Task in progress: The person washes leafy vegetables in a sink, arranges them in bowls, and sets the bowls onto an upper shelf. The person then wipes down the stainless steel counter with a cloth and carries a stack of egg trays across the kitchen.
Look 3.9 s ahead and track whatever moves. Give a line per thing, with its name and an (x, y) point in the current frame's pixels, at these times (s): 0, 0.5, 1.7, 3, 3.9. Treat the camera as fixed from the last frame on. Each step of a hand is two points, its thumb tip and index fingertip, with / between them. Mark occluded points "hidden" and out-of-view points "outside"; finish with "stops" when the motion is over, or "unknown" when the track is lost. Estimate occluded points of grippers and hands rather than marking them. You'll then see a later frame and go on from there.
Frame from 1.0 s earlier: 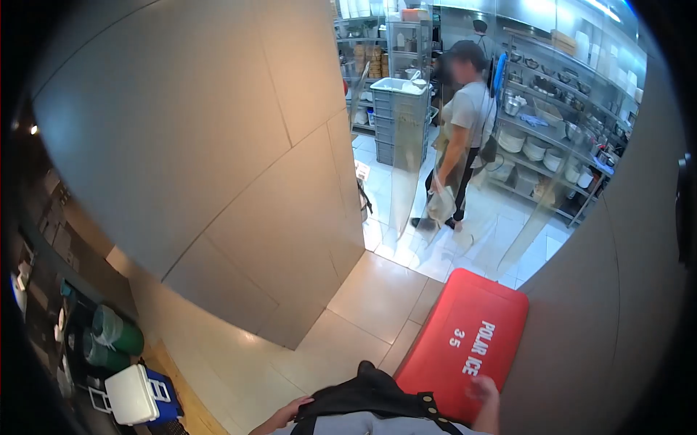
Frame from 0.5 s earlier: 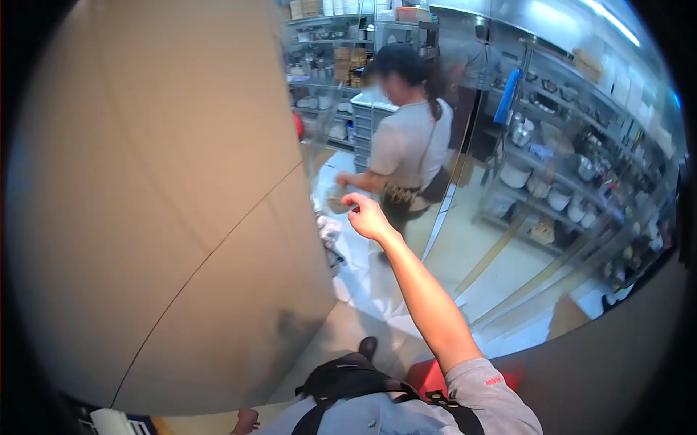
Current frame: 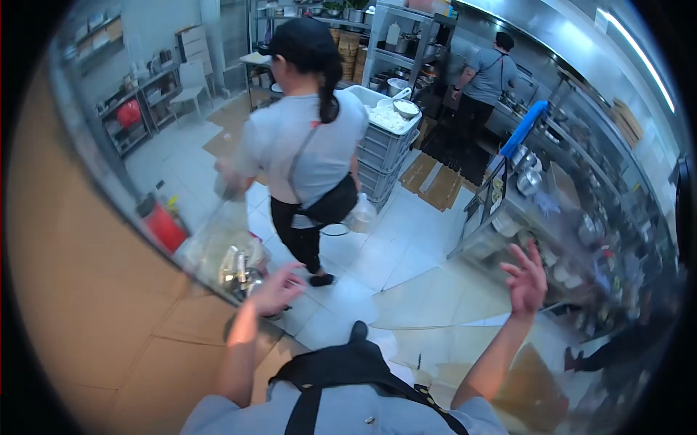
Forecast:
stacked plastic containers with blue lid: hidden hidden (338, 32) (336, 47) (329, 44)
left hand: (302, 291)/(301, 268) (295, 202)/(296, 201) (280, 105)/(275, 109) (328, 50)/(331, 53) (324, 47)/(327, 48)
right hand: (532, 266)/(529, 242) (460, 127)/(457, 127) (322, 62)/(322, 60) (329, 52)/(333, 62) (323, 47)/(327, 56)

